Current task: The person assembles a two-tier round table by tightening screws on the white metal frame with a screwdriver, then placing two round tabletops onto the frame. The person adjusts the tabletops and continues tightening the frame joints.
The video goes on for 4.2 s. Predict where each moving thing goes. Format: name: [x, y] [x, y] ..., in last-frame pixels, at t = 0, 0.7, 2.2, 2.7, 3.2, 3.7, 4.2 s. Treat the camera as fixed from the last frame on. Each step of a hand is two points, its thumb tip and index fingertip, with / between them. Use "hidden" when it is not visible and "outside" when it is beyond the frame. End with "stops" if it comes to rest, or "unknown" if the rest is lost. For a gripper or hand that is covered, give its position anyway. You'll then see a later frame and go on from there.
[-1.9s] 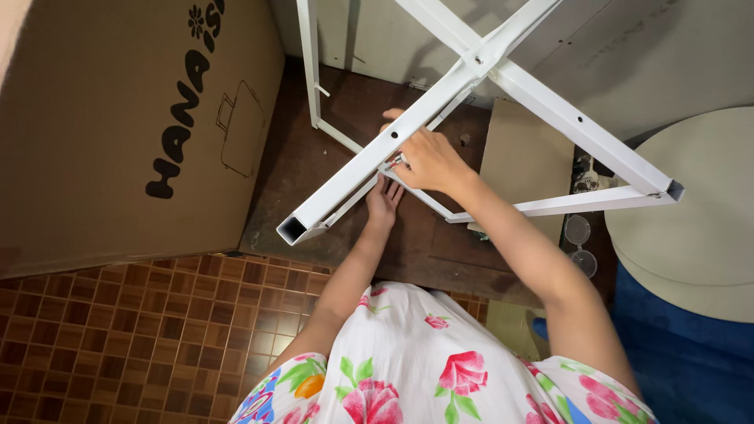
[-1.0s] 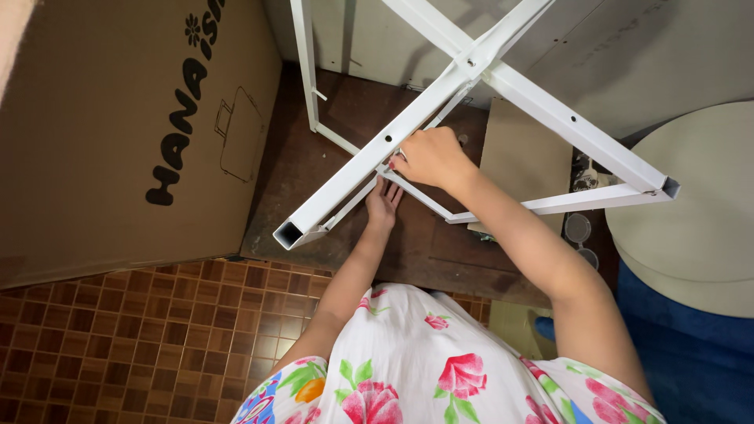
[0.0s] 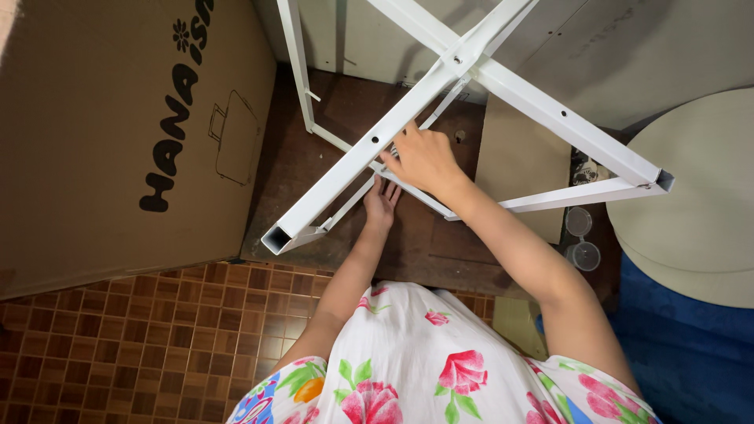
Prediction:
right hand: [388, 156]/[397, 134] [386, 170]/[383, 146] [389, 169]/[395, 138] [389, 170]/[382, 143] [395, 170]/[383, 144] [384, 170]/[385, 136] [383, 165]/[389, 150]

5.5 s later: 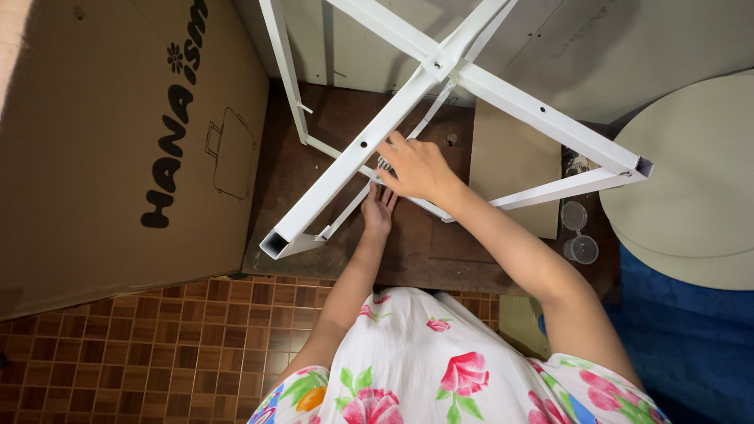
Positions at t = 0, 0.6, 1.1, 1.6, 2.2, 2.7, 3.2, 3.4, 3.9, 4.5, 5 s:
white metal table frame: [436, 75] [438, 74] [424, 70] [417, 74] [407, 80] [395, 80] [400, 77] [400, 78] [401, 76] [401, 84] [404, 84]
right hand: [381, 171]/[375, 145] [380, 164]/[387, 137] [383, 162]/[380, 138] [392, 163]/[392, 143] [388, 157]/[391, 139] [387, 167]/[381, 156] [387, 169]/[382, 153] [385, 171]/[388, 151] [384, 173]/[379, 155] [384, 176]/[395, 159] [376, 179]/[388, 155]

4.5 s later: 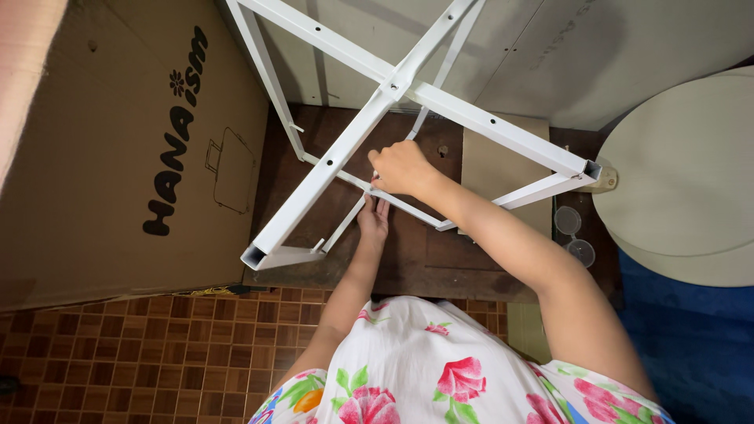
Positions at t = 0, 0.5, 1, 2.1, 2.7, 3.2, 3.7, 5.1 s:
white metal table frame: [391, 93] [393, 93] [396, 91] [407, 112] [405, 118] [419, 114] [407, 120] [396, 117]
right hand: [376, 182]/[386, 165] [367, 186]/[377, 162] [369, 173]/[369, 158] [361, 179]/[367, 176] [368, 189]/[371, 186] [371, 172]/[373, 166] [379, 192]/[378, 186] [362, 181]/[367, 173]

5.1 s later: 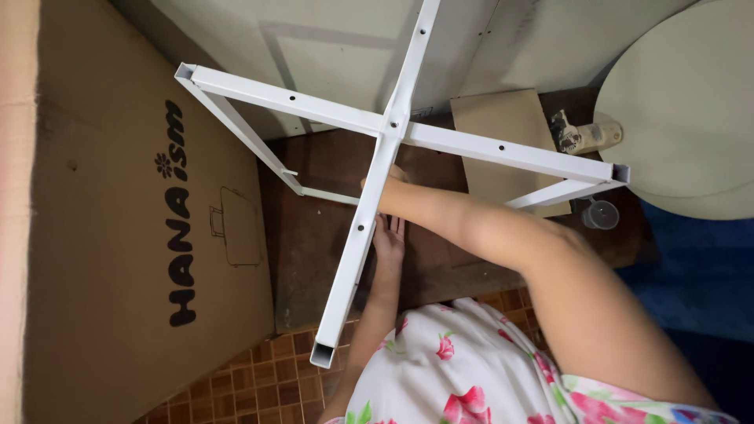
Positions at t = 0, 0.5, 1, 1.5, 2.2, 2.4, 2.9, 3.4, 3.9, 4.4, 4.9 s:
white metal table frame: [392, 132] [375, 131] [352, 130] [327, 135] [319, 128] [310, 130] [290, 133] [361, 175] stops
red and white screwdriver: hidden [439, 232] [494, 265] [507, 262] [500, 260] [492, 262] [465, 248] [492, 252] stops
left hand: [375, 214]/[380, 204] [387, 228]/[386, 220] [389, 208]/[384, 189] [383, 208]/[381, 193] [382, 203]/[382, 189] [380, 203]/[380, 189] [398, 225]/[379, 198] [459, 248]/[458, 242] [481, 259]/[484, 253] [480, 262]/[486, 258] [429, 210]/[423, 204]
right hand: [376, 205]/[378, 196] [449, 238]/[451, 234] [508, 271]/[497, 264] [521, 270]/[513, 259] [513, 269]/[511, 258] [506, 273]/[503, 257] [484, 252]/[483, 240] [615, 213]/[617, 211] [597, 222]/[602, 218] [595, 216]/[598, 217] [723, 148]/[728, 127]

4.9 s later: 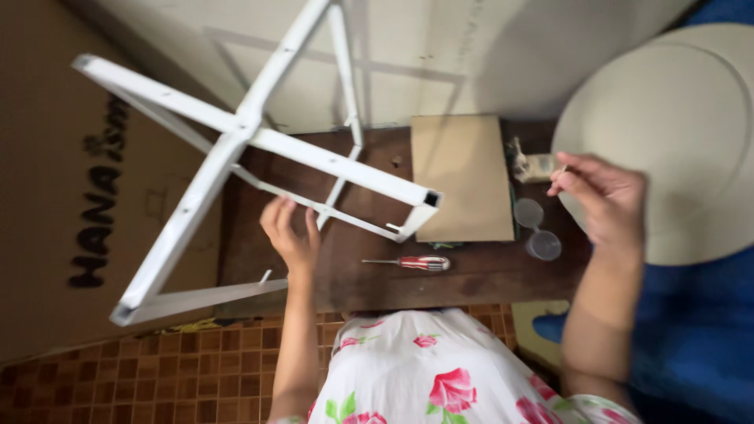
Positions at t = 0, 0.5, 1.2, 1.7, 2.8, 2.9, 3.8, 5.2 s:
white metal table frame: [242, 132] [245, 141] [238, 141] [230, 149] [225, 131] [222, 130] [238, 126] [232, 109]
small metal screw: [562, 170] [252, 127] [239, 124] [232, 142] hidden hidden hidden [238, 108]
left hand: [308, 208]/[291, 200] [194, 200]/[214, 128] [189, 191]/[217, 135] [185, 202]/[217, 147] [182, 186]/[203, 119] [197, 177]/[191, 120] [230, 137]/[219, 120] [260, 137]/[222, 104]
right hand: [560, 176]/[564, 156] [223, 124]/[214, 106] [204, 108]/[197, 94] [185, 116]/[172, 98] [188, 115]/[170, 99] [195, 115]/[169, 104] [503, 190]/[496, 178] [532, 231]/[539, 226]

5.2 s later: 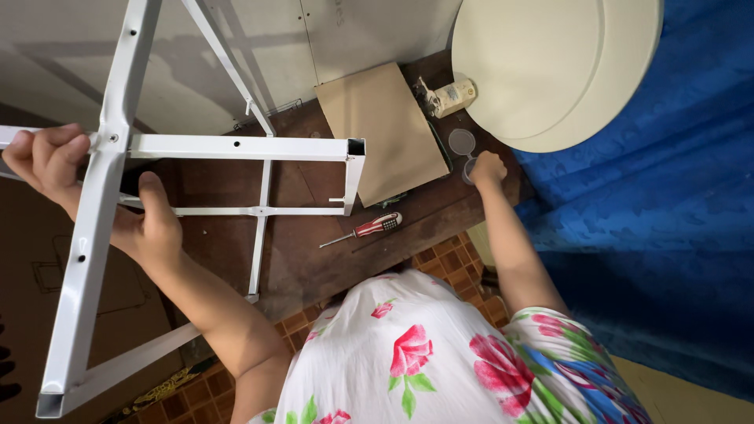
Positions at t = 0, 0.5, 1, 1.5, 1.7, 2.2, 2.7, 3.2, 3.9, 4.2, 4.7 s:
white metal table frame: [114, 147] [112, 157] [112, 159] [118, 162] [123, 165] [114, 166] [105, 172] [106, 174] [110, 175] stops
small metal screw: [114, 138] [114, 138] [114, 138] [128, 145] hidden hidden hidden hidden hidden hidden hidden
left hand: [155, 168]/[92, 145] [138, 177]/[91, 155] [114, 185]/[84, 153] [119, 180]/[104, 154] [126, 182]/[112, 158] [115, 182]/[95, 160] [114, 185]/[95, 166] [117, 187]/[96, 168] [117, 191]/[97, 171] [119, 193]/[100, 168] [109, 199]/[95, 169]
right hand: [476, 170]/[480, 163] [469, 220]/[473, 214] [235, 222]/[231, 210] [186, 150]/[174, 136] [185, 153]/[172, 146] [187, 146]/[172, 138] [182, 153]/[169, 150] [180, 159]/[163, 155] [169, 169]/[157, 167] [168, 163]/[155, 164] [168, 163]/[154, 164]

